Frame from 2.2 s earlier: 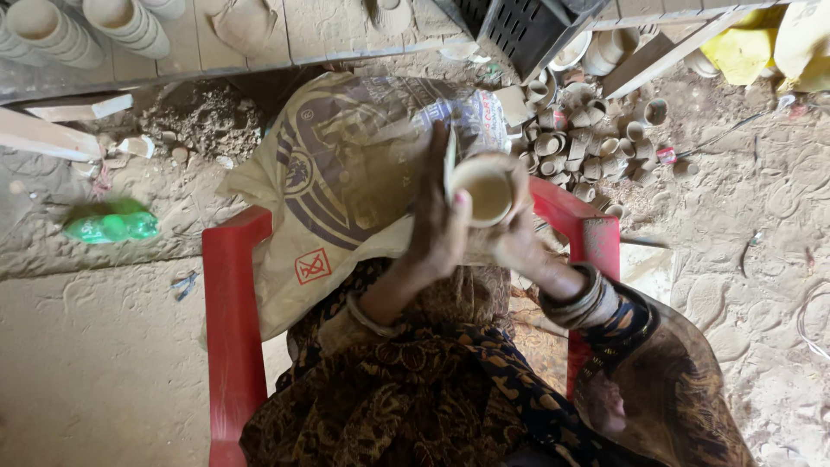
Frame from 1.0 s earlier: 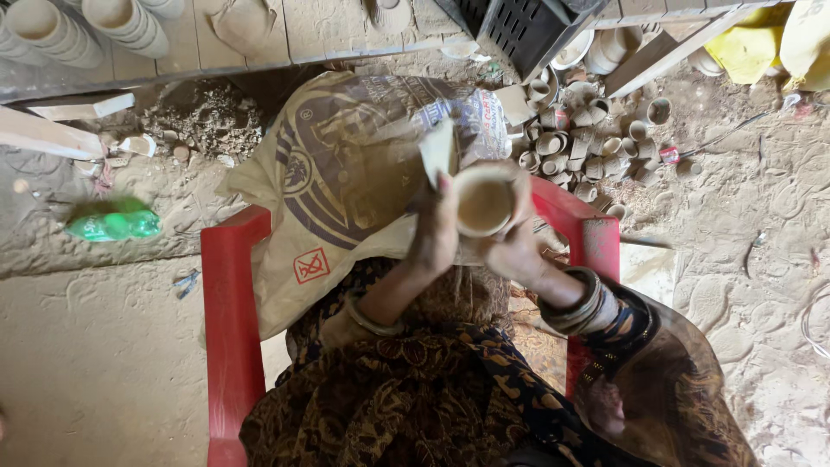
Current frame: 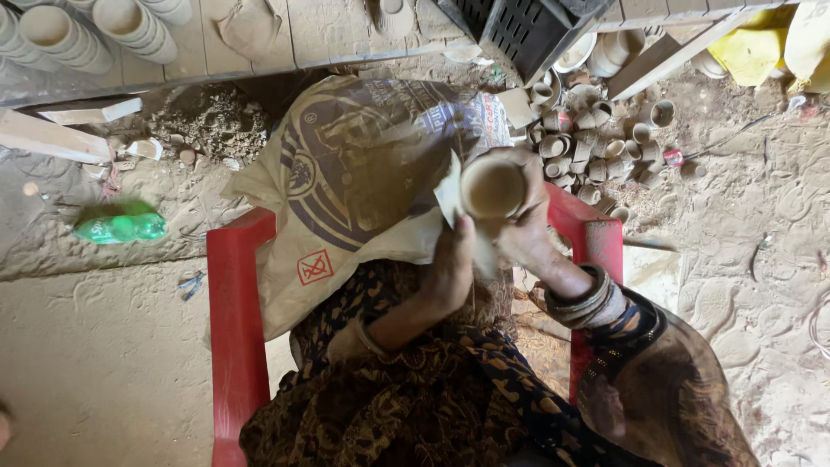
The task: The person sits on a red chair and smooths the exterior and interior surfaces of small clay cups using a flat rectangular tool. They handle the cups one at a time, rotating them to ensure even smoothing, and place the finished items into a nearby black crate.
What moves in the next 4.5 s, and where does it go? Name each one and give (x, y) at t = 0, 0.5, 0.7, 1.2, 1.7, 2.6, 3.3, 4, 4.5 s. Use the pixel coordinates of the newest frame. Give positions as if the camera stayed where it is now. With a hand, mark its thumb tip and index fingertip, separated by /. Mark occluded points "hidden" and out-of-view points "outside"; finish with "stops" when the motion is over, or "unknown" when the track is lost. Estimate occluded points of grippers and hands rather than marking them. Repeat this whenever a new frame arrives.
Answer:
small ribbed clay cup: (493, 189) (488, 194) (480, 206) (497, 185) (482, 206) (500, 176) (515, 185) (508, 196) (461, 176)
rectangular sandpaper sheet: (453, 197) (442, 168) (435, 171) (459, 203) (450, 167) (423, 193) (443, 203) (494, 208) (414, 184)
left hand: (446, 205)/(462, 182) (439, 197)/(476, 182) (437, 198)/(468, 181) (448, 205)/(463, 181) (442, 195)/(479, 196) (396, 188)/(420, 165) (421, 203)/(453, 182) (489, 237)/(482, 185) (406, 187)/(414, 221)
right hand: (464, 209)/(493, 159) (460, 223)/(489, 168) (457, 238)/(479, 181) (466, 209)/(490, 161) (462, 224)/(480, 173) (497, 217)/(491, 139) (530, 151)/(495, 154) (503, 174)/(478, 159) (466, 195)/(460, 191)

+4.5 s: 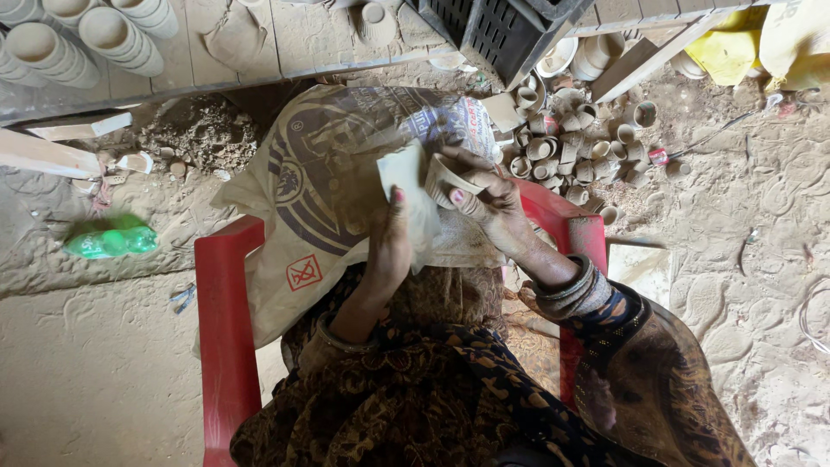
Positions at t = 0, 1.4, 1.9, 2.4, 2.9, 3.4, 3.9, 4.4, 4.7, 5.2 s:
small ribbed clay cup: (449, 182) (488, 188) (468, 201) (448, 191) (473, 191) (448, 195) (446, 199) (444, 203) (450, 196) (460, 201)
rectangular sandpaper sheet: (405, 191) (469, 194) (443, 169) (396, 185) (454, 177) (420, 178) (469, 204) (426, 173) (428, 167) (443, 158)
left hand: (397, 194)/(406, 228) (455, 204)/(440, 164) (447, 204)/(436, 160) (372, 168)/(388, 197) (455, 213)/(444, 168) (403, 182)/(424, 175) (455, 221)/(444, 175) (436, 192)/(454, 195) (420, 187)/(437, 171) (441, 190)/(439, 155)
right hand: (455, 199)/(449, 196) (461, 203)/(452, 188) (460, 210)/(449, 207) (460, 215)/(453, 197) (463, 206)/(455, 194) (454, 232)/(447, 206) (461, 213)/(454, 199) (449, 237)/(441, 224) (451, 226)/(447, 206) (456, 223)/(450, 204)

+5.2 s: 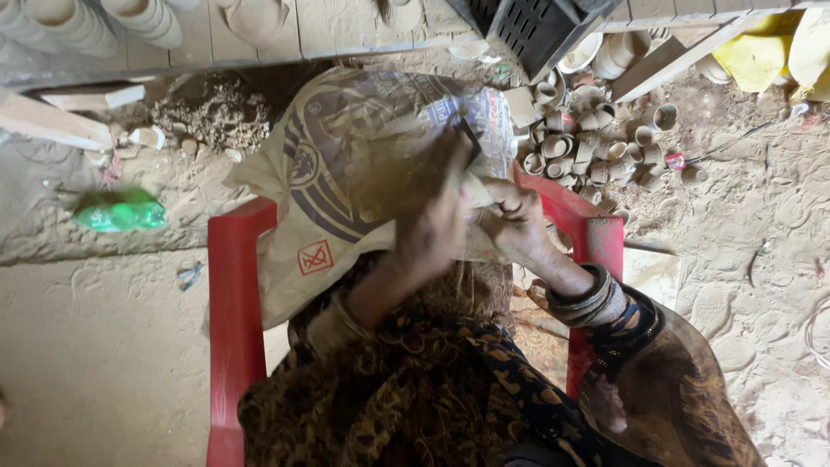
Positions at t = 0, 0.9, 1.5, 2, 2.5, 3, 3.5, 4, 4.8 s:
small ribbed clay cup: (477, 191) (464, 185) (492, 152) (498, 144) (488, 129) (488, 103) (492, 111) (475, 141) (483, 126)
rectangular sandpaper sheet: (464, 145) (444, 137) (469, 136) (447, 140) (469, 98) (453, 108) (447, 109) (469, 51) (464, 96)
left hand: (460, 178)/(460, 141) (454, 160)/(448, 117) (465, 164)/(448, 115) (433, 147)/(461, 150) (449, 106)/(430, 62) (434, 99)/(455, 102) (426, 106)/(448, 102) (464, 79)/(474, 35) (455, 119)/(452, 81)
right hand: (472, 212)/(467, 193) (467, 218)/(466, 205) (485, 190)/(476, 178) (517, 169)/(509, 135) (476, 158)/(476, 139) (493, 128)/(487, 104) (506, 132)/(504, 115) (479, 171)/(476, 159) (482, 155)/(482, 131)

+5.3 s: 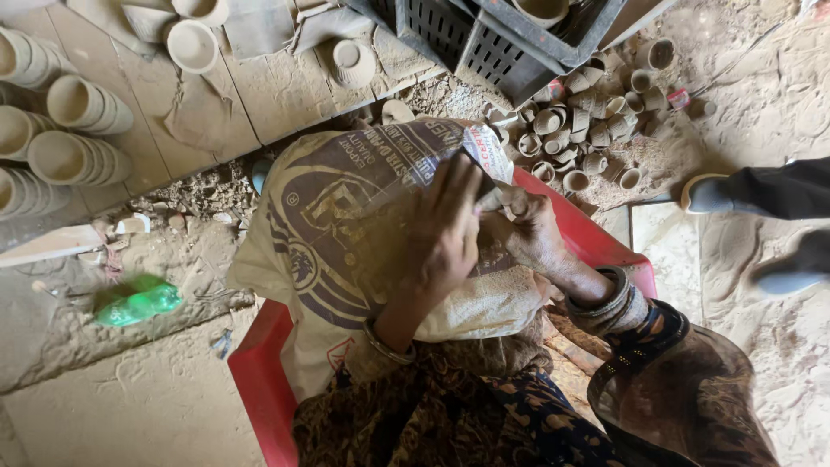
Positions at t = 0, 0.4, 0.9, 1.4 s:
small ribbed clay cup: (486, 195) (471, 191) (482, 181) (469, 188)
rectangular sandpaper sheet: (477, 179) (430, 199) (471, 208) (449, 210)
left hand: (480, 211)/(476, 173) (425, 188)/(441, 209) (454, 218)/(449, 176) (434, 190)/(437, 155)

